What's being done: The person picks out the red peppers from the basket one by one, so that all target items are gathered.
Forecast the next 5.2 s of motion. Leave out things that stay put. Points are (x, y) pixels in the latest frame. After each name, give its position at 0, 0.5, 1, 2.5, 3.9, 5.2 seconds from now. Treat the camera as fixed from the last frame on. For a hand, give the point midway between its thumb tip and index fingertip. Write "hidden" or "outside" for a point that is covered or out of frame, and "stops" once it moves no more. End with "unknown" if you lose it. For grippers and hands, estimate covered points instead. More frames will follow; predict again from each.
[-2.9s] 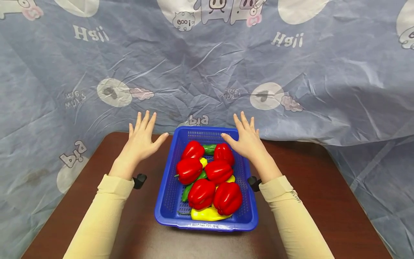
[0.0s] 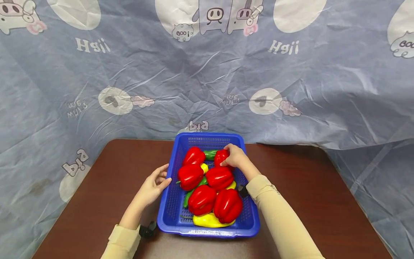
red bell pepper: (222, 158) (225, 150) (249, 137) (266, 170) stops
right hand: (228, 156) (232, 143) (260, 131) (274, 162) (278, 145) (223, 151)

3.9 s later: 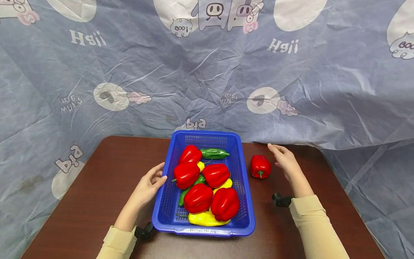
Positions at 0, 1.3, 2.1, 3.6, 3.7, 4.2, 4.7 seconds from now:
red bell pepper: (216, 175) (216, 175) (214, 174) (218, 157) (220, 155) (249, 141) (276, 145)
right hand: (276, 145) (221, 150) (214, 167) (221, 151) (224, 148) (257, 135) (286, 140)

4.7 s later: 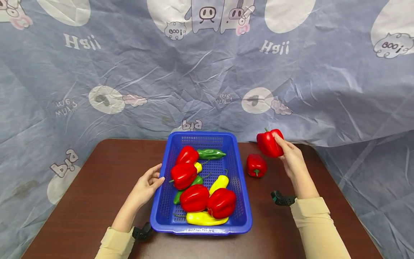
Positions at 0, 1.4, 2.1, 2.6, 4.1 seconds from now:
red bell pepper: (270, 143) (275, 165) stops
right hand: (280, 138) (285, 164) (287, 164) (292, 160) (226, 183)

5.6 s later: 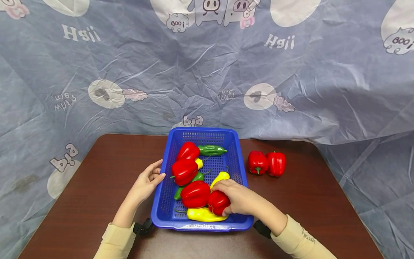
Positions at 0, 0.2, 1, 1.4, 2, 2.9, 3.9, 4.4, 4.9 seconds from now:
red bell pepper: (221, 202) (220, 203) (219, 196) (230, 175) (268, 166) (269, 190) (268, 190) (260, 188) (260, 188)
right hand: (222, 204) (222, 204) (219, 197) (235, 170) (277, 161) (276, 184) (275, 184) (275, 182) (277, 176)

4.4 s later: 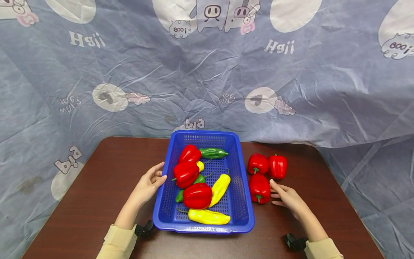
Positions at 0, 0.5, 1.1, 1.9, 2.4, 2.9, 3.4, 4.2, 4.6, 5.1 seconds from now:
red bell pepper: (197, 196) (197, 196) (197, 196) (197, 196) (197, 196) (197, 196) (196, 196) (197, 195) (204, 180) (230, 162)
right hand: (276, 185) (278, 179) (269, 159) (216, 156) (201, 174) (198, 191) (200, 194) (202, 191) (209, 175) (240, 158)

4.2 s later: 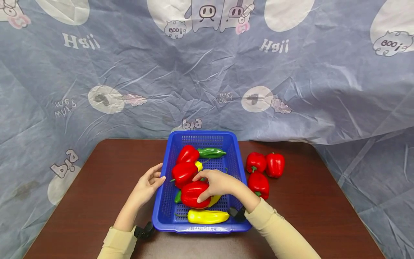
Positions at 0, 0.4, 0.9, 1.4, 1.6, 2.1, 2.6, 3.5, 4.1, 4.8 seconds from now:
red bell pepper: (195, 195) (202, 180) (229, 161) (274, 160) (284, 161) (290, 177) (286, 189) (281, 189) stops
right hand: (200, 191) (208, 175) (238, 157) (284, 159) (295, 163) (300, 177) (296, 188) (294, 189) (299, 182) (285, 154)

